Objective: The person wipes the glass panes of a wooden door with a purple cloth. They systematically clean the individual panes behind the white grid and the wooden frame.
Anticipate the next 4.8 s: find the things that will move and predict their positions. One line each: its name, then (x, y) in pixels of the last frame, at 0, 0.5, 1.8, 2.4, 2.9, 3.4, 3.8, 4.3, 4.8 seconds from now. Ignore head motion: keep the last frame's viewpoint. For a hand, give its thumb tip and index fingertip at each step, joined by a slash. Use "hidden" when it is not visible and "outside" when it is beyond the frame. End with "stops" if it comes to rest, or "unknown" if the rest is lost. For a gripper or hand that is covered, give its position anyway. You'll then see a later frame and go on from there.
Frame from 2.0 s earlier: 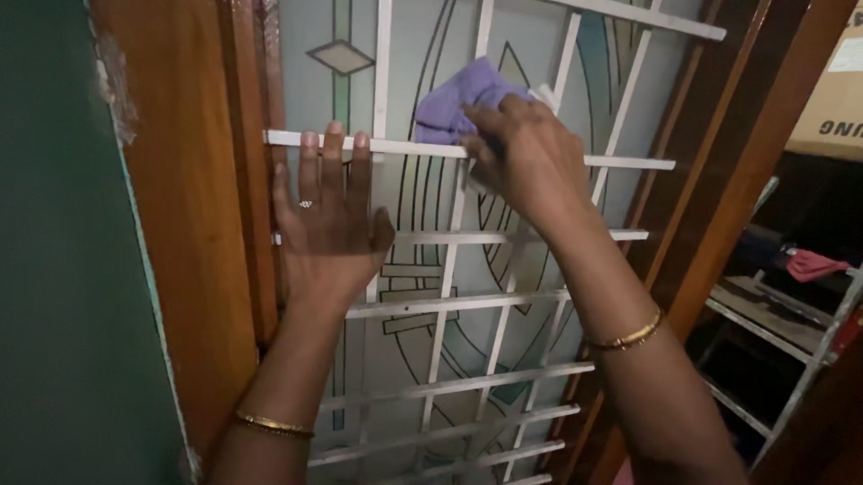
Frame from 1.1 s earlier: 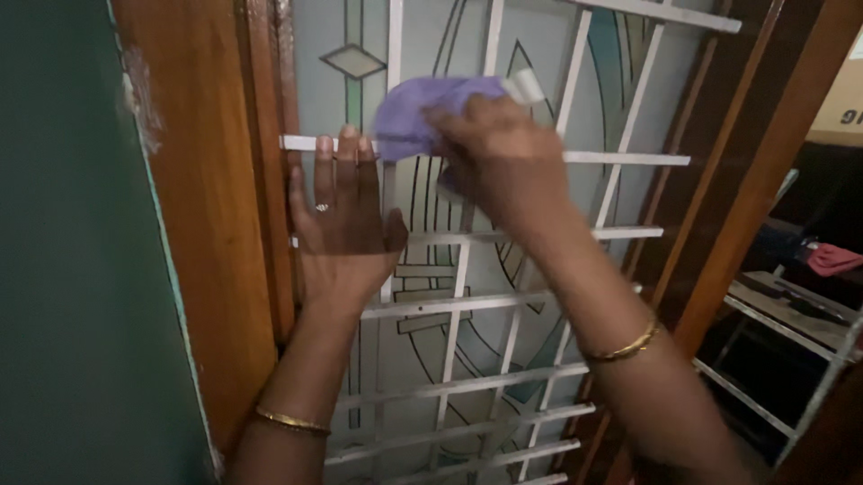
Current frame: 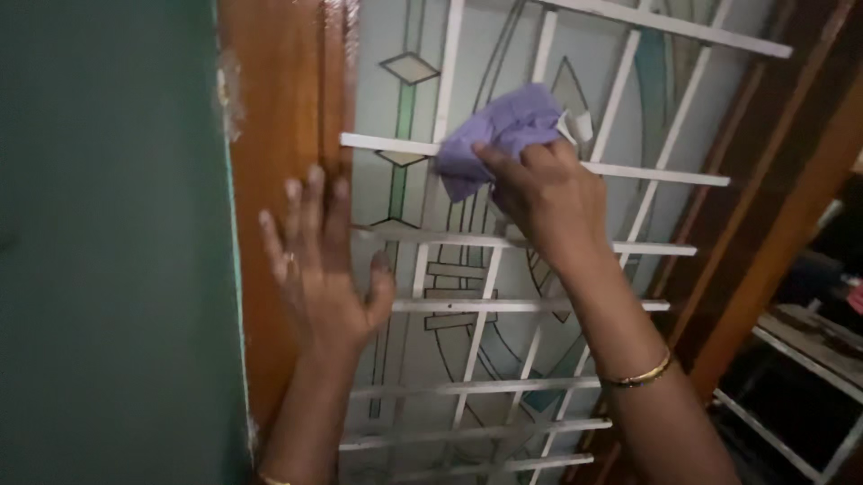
purple cloth: (502, 132) (393, 117) (536, 142) (504, 144) (581, 150) (707, 161) (673, 231) (653, 215) (658, 205)
left hand: (377, 251)/(334, 182) (369, 254)/(291, 174) (376, 248)/(372, 207) (369, 292)/(349, 221) (373, 294)/(358, 224) (377, 295)/(359, 224) (385, 299)/(363, 226) (392, 300)/(367, 229) (392, 297)/(367, 226)
right hand: (496, 188)/(480, 150) (378, 164)/(348, 129) (528, 183)/(517, 152) (484, 158)/(477, 143) (574, 179)/(562, 159) (703, 199)/(690, 171) (667, 258)/(673, 229) (643, 241)/(642, 208) (658, 226)/(644, 203)

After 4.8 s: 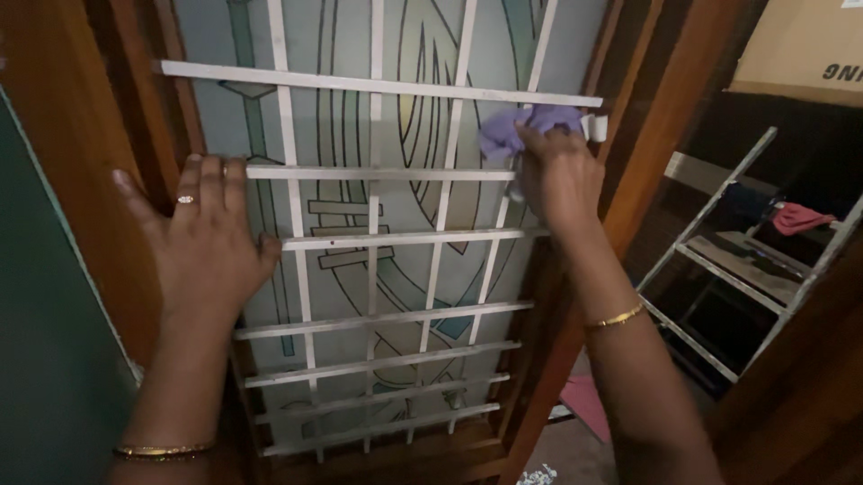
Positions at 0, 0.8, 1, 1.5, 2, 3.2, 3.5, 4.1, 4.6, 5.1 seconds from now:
purple cloth: (531, 129) (531, 119) (530, 126) (455, 140) (466, 152) (395, 115) (391, 150) (308, 119) (273, 163) (414, 161)
left hand: (270, 236)/(229, 162) (273, 240)/(228, 163) (269, 239)/(227, 164) (267, 238)/(227, 160) (264, 234)/(226, 160) (258, 235)/(220, 153) (263, 236)/(223, 156) (248, 237)/(208, 152) (237, 224)/(157, 151) (237, 227)/(183, 156)
right hand: (533, 151)/(520, 128) (535, 135)/(520, 116) (535, 150)/(519, 127) (449, 162)/(439, 135) (458, 182)/(445, 152) (374, 127)/(355, 100) (373, 175)/(361, 145) (287, 135)/(267, 97) (237, 216)/(208, 186) (382, 188)/(364, 170)

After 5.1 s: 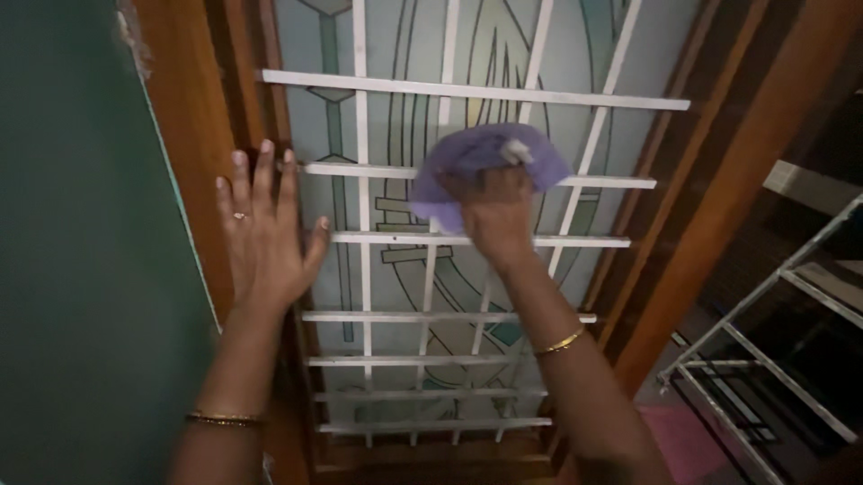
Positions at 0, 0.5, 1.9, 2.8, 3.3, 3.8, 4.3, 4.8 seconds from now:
purple cloth: (485, 164) (619, 181) (522, 298) (489, 212) (484, 230) (434, 216) (398, 234) (347, 209)
left hand: (323, 219)/(284, 154) (321, 223)/(305, 167) (335, 287)/(321, 225) (334, 289)/(318, 224) (331, 287)/(316, 224) (327, 285)/(316, 222) (327, 288)/(315, 222) (320, 296)/(284, 230)
right hand: (453, 189)/(437, 171) (603, 210)/(598, 173) (518, 284)/(520, 246) (479, 262)/(488, 199) (493, 266)/(487, 223) (441, 246)/(436, 212) (411, 256)/(398, 238) (362, 245)/(346, 200)

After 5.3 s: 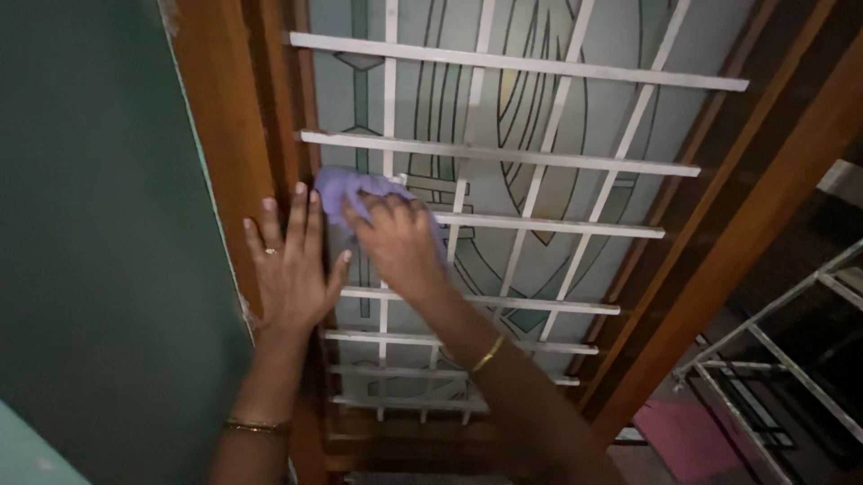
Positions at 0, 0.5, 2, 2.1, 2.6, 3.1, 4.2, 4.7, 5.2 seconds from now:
purple cloth: (361, 197) (517, 211) (512, 281) (511, 268) (508, 273) (507, 273) (449, 243) (395, 271) (380, 274)
left hand: (348, 250)/(310, 197) (326, 245)/(323, 193) (351, 328)/(337, 268) (347, 325)/(339, 266) (348, 327)/(339, 267) (348, 329)/(339, 267) (352, 338)/(340, 273) stops
right hand: (369, 229)/(345, 196) (516, 247)/(519, 216) (526, 313)/(507, 288) (520, 295)/(504, 264) (516, 296)/(501, 273) (513, 294)/(505, 278) (462, 258)/(443, 233) (415, 296)/(392, 266) (395, 289)/(377, 270)

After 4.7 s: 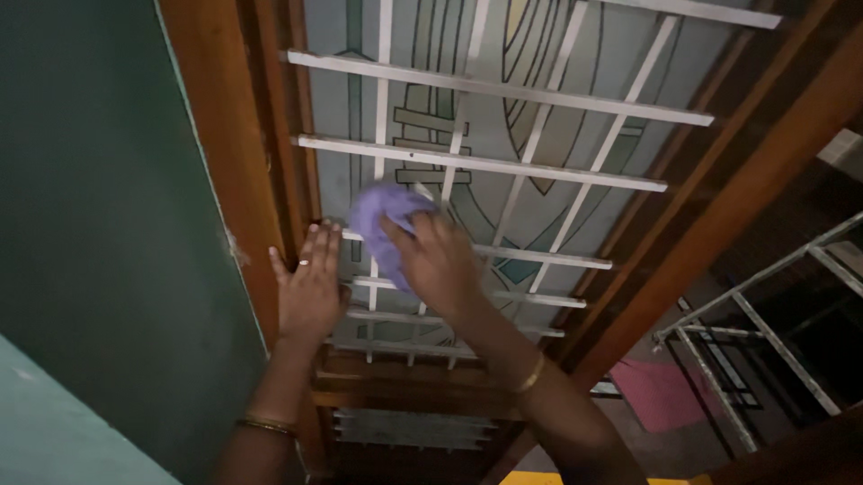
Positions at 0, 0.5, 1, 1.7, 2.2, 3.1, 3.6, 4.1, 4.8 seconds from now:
purple cloth: (388, 225) (374, 228) (375, 252) (419, 257) (399, 249) (566, 284) (543, 301) (547, 318) (484, 313)
left hand: (345, 289)/(334, 225) (346, 290)/(336, 226) (345, 301)/(310, 236) (345, 295)/(333, 240) (355, 292)/(332, 233) (346, 299)/(330, 235) (369, 357)/(371, 301) (403, 457)/(374, 407) (412, 460)/(374, 412)
right hand: (408, 250)/(385, 219) (388, 243)/(371, 223) (384, 261)/(371, 251) (415, 269)/(414, 254) (401, 264)/(396, 247) (570, 309)/(569, 277) (549, 325)/(547, 288) (548, 346)/(549, 328) (493, 337)/(482, 313)

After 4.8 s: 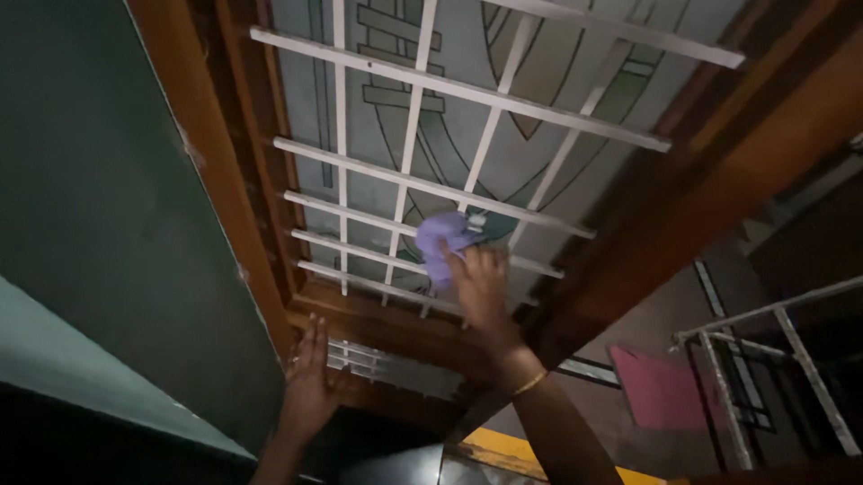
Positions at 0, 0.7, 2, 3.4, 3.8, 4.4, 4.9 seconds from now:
purple cloth: (445, 244) (312, 198) (337, 208) (468, 245) (449, 245) (495, 252) (493, 271)
left hand: (349, 370)/(318, 319) (322, 365)/(294, 312) (311, 379)/(277, 319) (338, 396)/(311, 337) (347, 386)/(320, 333) (365, 389)/(341, 333) (364, 391)/(341, 334)
right hand: (451, 269)/(441, 243) (324, 230)/(311, 208) (346, 229)/(332, 213) (472, 266)/(468, 237) (462, 267)/(456, 236) (500, 261)/(504, 228) (503, 288)/(498, 262)

